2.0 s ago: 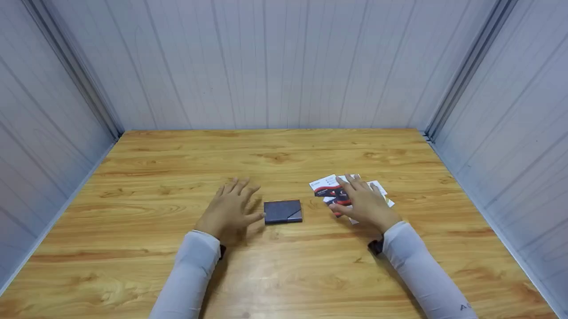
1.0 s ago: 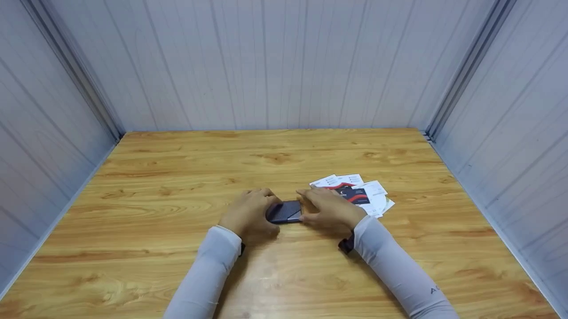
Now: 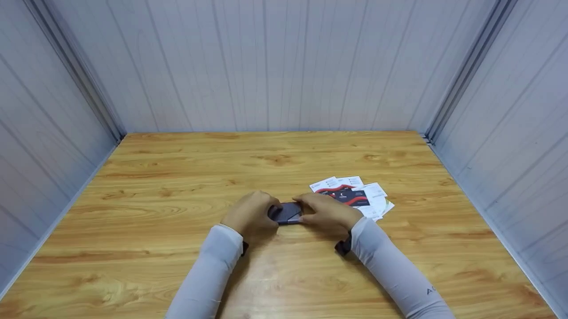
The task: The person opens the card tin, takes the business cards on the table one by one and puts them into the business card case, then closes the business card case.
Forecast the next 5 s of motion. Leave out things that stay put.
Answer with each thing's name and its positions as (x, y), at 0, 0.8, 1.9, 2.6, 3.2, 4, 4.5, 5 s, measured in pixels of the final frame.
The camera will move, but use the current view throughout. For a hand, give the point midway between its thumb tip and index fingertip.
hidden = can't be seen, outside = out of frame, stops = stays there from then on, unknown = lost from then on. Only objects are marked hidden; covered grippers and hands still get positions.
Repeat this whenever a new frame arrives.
left hand: (274, 216) (274, 216) (271, 203) (265, 191) (261, 190) (269, 198) (269, 200) (269, 204)

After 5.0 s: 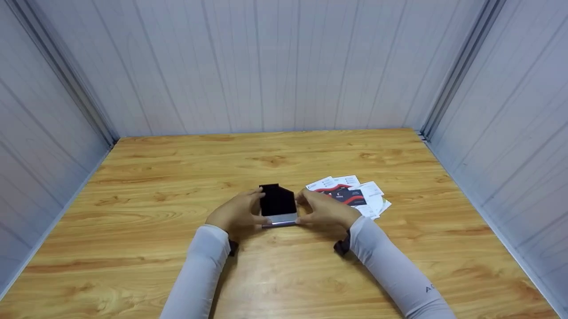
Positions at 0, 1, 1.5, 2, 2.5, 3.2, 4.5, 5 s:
right hand: (293, 210) (297, 204) (317, 190) (336, 189) (348, 194) (348, 195) (351, 192) (353, 187)

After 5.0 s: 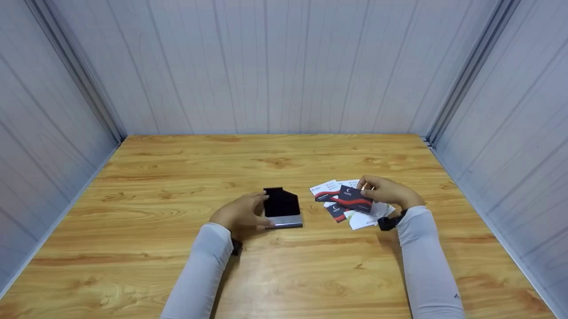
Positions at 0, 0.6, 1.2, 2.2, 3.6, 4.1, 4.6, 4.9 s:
dark business card with red wave: (355, 199) (345, 194) (325, 190) (287, 200) (282, 209) stops
right hand: (357, 191) (347, 184) (328, 183) (293, 192) (289, 203) (288, 208) stops

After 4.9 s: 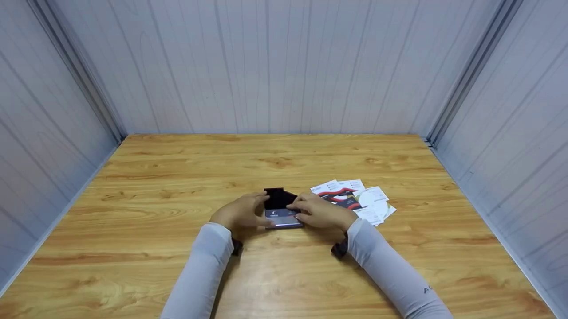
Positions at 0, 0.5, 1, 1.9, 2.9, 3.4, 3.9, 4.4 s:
right hand: (288, 210) (288, 210) (298, 197) (319, 186) (321, 185) (326, 178) stops

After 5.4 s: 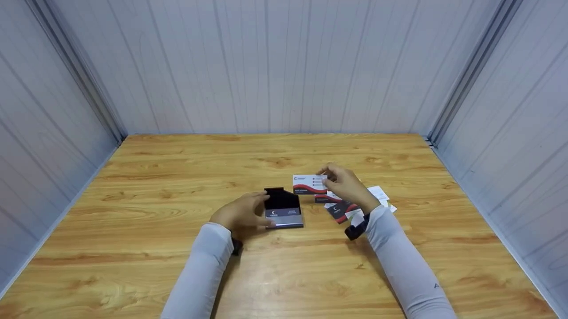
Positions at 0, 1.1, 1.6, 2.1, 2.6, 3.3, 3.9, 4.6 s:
white business card with red wave: (310, 184) (283, 201) (283, 208) stops
right hand: (317, 176) (290, 194) (290, 200) (289, 203) (289, 208) (289, 209) (310, 189) (350, 175)

